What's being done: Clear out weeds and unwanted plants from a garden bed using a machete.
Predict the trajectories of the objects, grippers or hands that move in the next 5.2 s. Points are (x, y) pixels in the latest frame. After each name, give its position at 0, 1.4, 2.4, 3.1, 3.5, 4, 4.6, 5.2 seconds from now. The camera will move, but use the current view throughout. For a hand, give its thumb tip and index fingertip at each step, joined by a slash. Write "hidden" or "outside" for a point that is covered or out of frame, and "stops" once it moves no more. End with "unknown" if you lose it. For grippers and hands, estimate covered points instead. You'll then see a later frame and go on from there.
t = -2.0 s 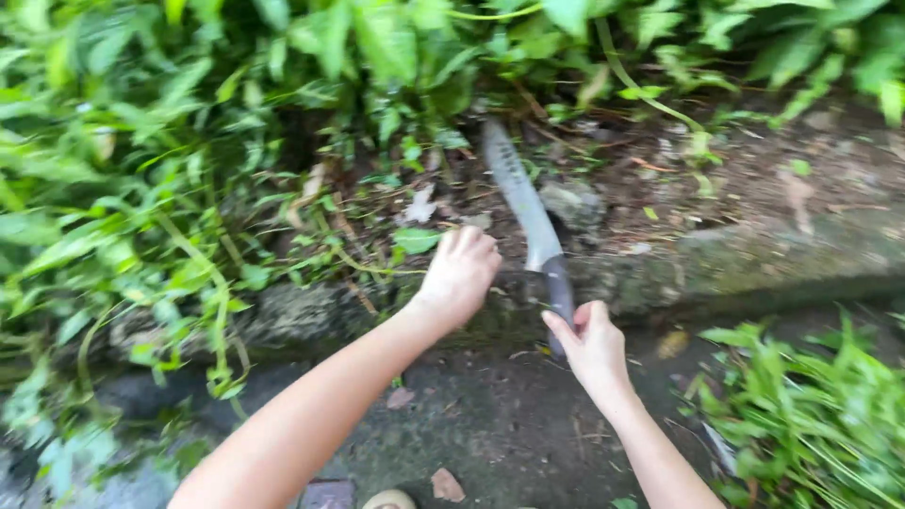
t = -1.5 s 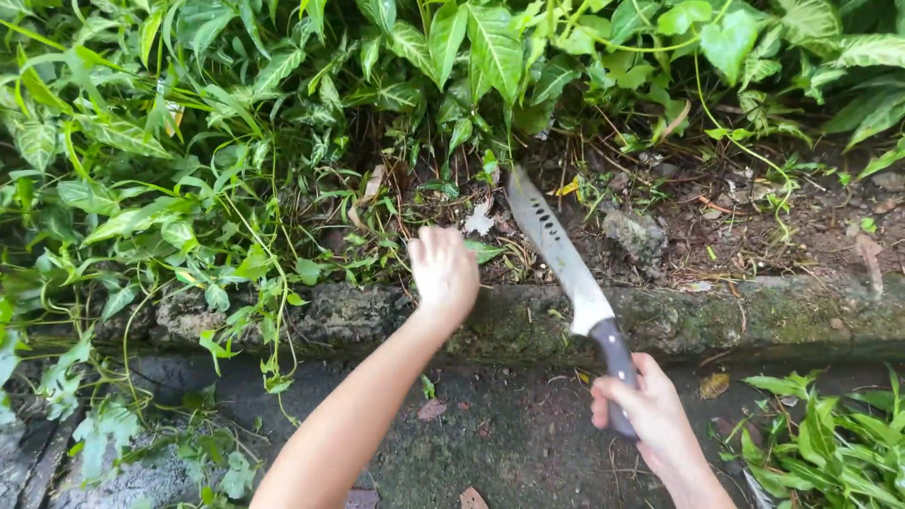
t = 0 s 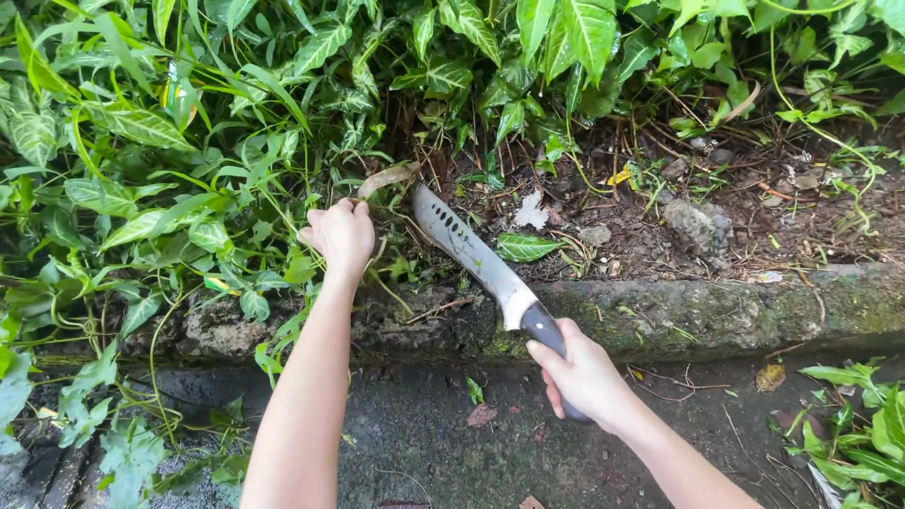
machete with dark handle: (502, 287) (461, 220) (502, 245) (435, 280) (454, 270) (532, 268) (381, 266) (349, 251)
bunch of green weeds and vines: (322, 215) (313, 218) (275, 240) (263, 250) (274, 248) (319, 241) (198, 230) (175, 237)
left hand: (364, 203)/(357, 209) (352, 207)/(348, 215) (306, 222)/(304, 229) (300, 234)/(292, 236) (324, 234)/(309, 257) (345, 236)/(354, 249) (236, 249)/(243, 249) (217, 256)/(220, 257)
right hand: (531, 350)/(537, 341) (480, 266)/(495, 255) (530, 309)/(535, 299) (486, 358)/(493, 346) (512, 351)/(518, 333) (553, 377)/(563, 368) (400, 341)/(410, 325) (361, 311)/(376, 299)

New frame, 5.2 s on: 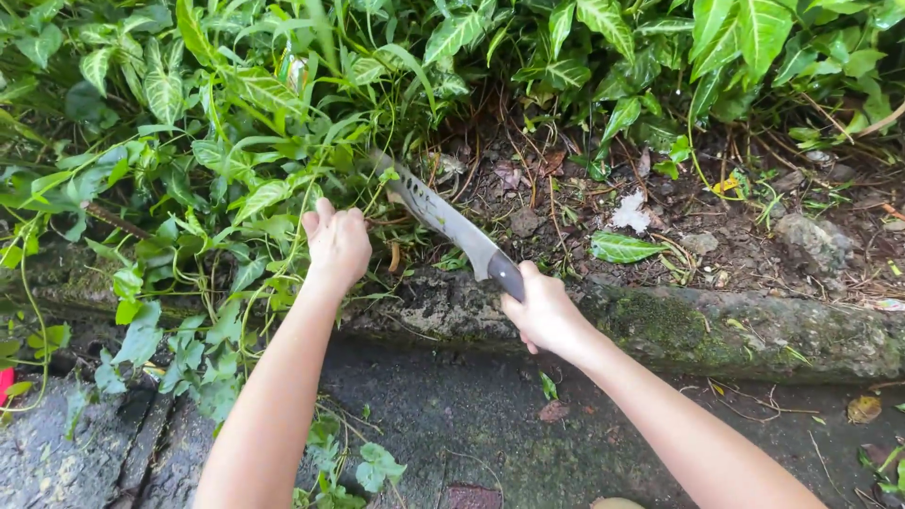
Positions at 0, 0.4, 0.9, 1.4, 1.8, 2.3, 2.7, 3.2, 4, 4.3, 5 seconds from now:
machete with dark handle: (470, 240) (472, 268) (617, 240) (584, 220) stops
bunch of green weeds and vines: (320, 212) (312, 230) (294, 229) (335, 232) (320, 214) (328, 228) (383, 239) (483, 256) (774, 327) (814, 358) outside
left hand: (353, 234)/(354, 234) (332, 260)/(338, 256) (309, 261)/(314, 259) (361, 264)/(368, 259) (315, 226)/(314, 221) (337, 247)/(337, 238) (391, 248)/(390, 241) (513, 277)/(524, 266) (904, 395)/outside outside outside
right hand: (503, 299)/(514, 290) (516, 323)/(526, 312) (647, 323)/(649, 321) (499, 250)/(505, 187) (366, 222)/(339, 186) (357, 236)/(340, 212) (405, 240)/(415, 241) (537, 281)/(558, 282) outside outside outside

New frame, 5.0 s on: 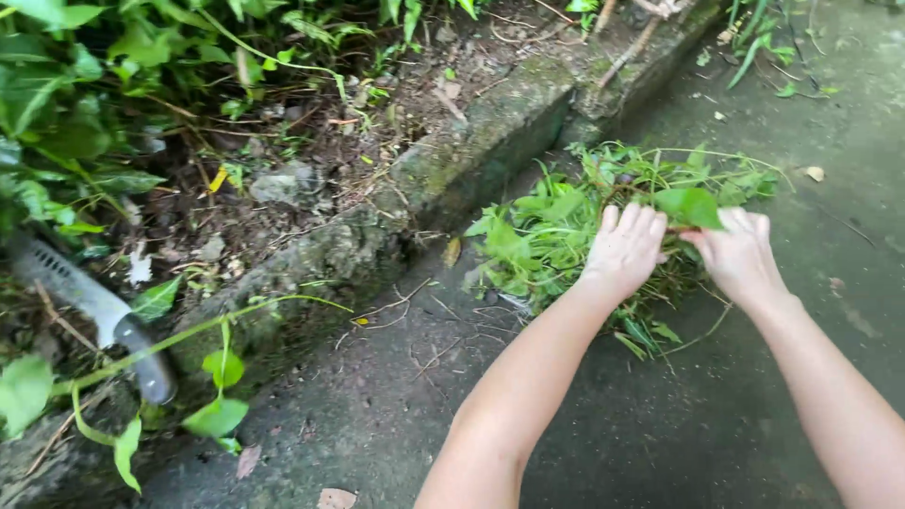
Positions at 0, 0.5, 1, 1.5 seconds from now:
bunch of green weeds and vines: (622, 226) (540, 259) stops
left hand: (662, 254)/(660, 215) (554, 319)/(553, 278) (445, 287)/(450, 272) outside
right hand: (685, 241)/(691, 235) (604, 350)/(603, 262) (521, 251)/(529, 213) (26, 369)/outside

